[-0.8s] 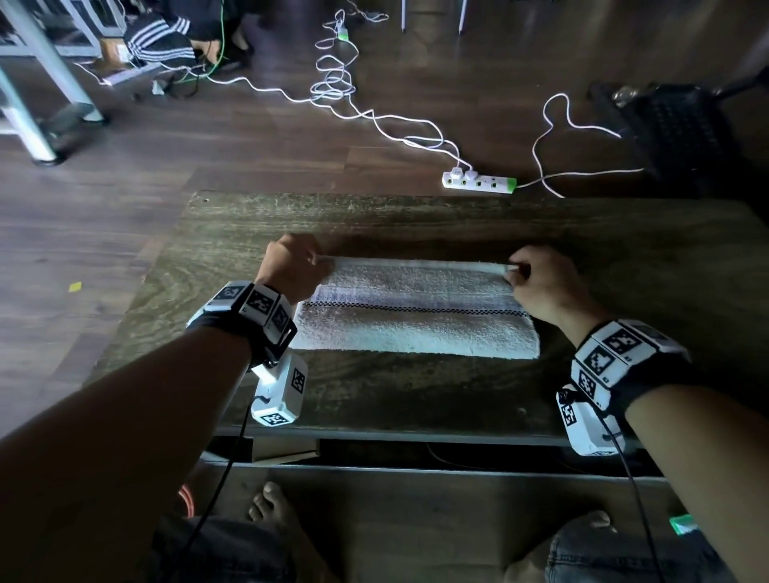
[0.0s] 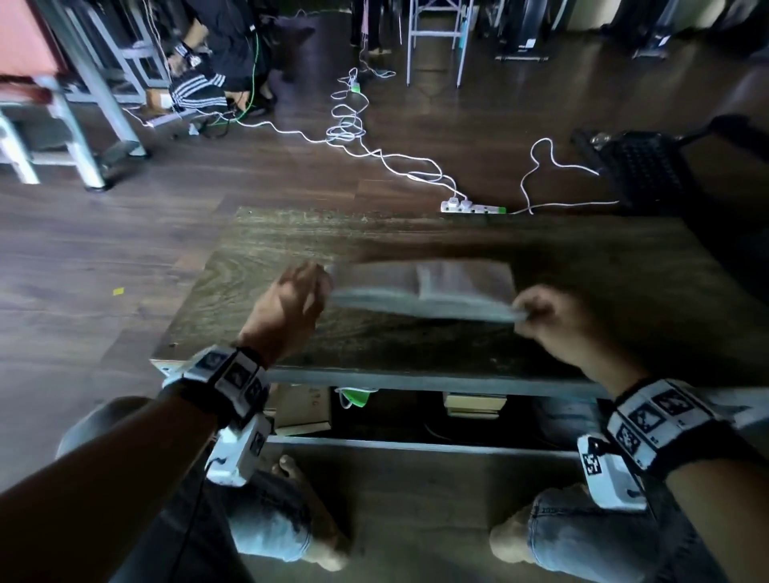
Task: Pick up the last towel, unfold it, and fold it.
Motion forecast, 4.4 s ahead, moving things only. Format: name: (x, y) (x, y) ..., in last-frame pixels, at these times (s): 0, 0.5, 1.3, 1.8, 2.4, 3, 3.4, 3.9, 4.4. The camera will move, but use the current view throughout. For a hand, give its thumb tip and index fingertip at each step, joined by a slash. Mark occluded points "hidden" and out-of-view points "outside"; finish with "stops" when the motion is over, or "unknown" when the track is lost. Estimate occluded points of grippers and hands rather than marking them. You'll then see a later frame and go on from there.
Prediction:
white towel with checkered stripe: (421, 291) (412, 315) (408, 322) (408, 331) (412, 330) (410, 330) (415, 327) (425, 319) (416, 303)
left hand: (316, 301)/(323, 296) (340, 319)/(310, 339) (356, 349)/(352, 343) (396, 323)/(396, 296) (384, 323)/(371, 291) (378, 318)/(364, 289) (382, 333)/(337, 312) (375, 310)/(392, 304) (374, 278)/(369, 300)
right hand: (514, 328)/(510, 309) (504, 336)/(513, 348) (466, 342)/(464, 348) (407, 323)/(411, 297) (451, 329)/(465, 300) (423, 356)/(432, 347) (456, 359)/(452, 317) (420, 392)/(419, 348) (446, 315)/(439, 318)

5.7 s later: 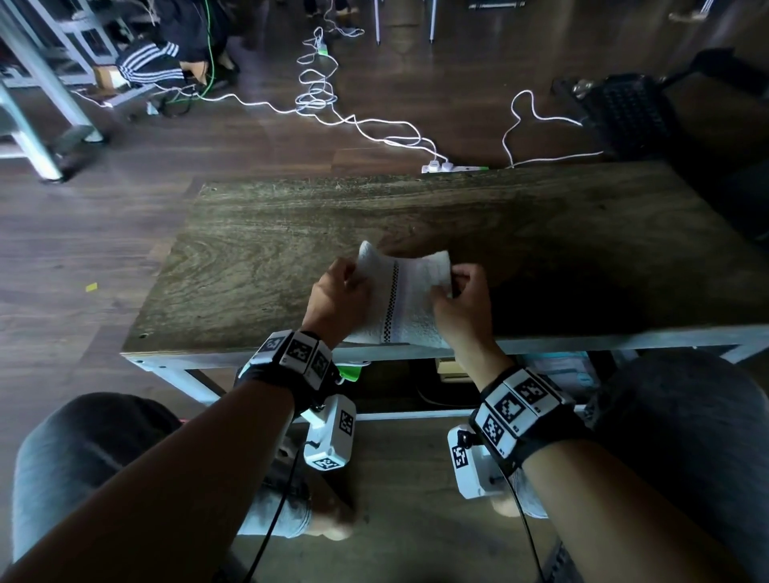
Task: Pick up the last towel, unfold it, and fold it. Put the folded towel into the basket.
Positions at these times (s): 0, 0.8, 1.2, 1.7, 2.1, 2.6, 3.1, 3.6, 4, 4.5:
white towel with checkered stripe: (401, 297) (402, 294) (394, 295) (376, 286) (377, 293) (376, 298) (378, 306) (275, 291) (116, 385) (65, 526)
left hand: (365, 279)/(360, 275) (366, 270)/(352, 263) (389, 288)/(387, 255) (383, 287)/(368, 257) (367, 294)/(358, 261) (361, 298)/(323, 285) (364, 297)/(348, 295) (246, 298)/(241, 286) (79, 389)/(64, 397) (62, 542)/(48, 574)
right hand: (437, 285)/(449, 269) (440, 282)/(459, 265) (416, 287)/(414, 286) (395, 295)/(396, 268) (402, 293)/(406, 265) (404, 304)/(413, 272) (415, 317)/(416, 335) (308, 290)/(324, 285) (159, 349)/(182, 336) (88, 479)/(90, 445)

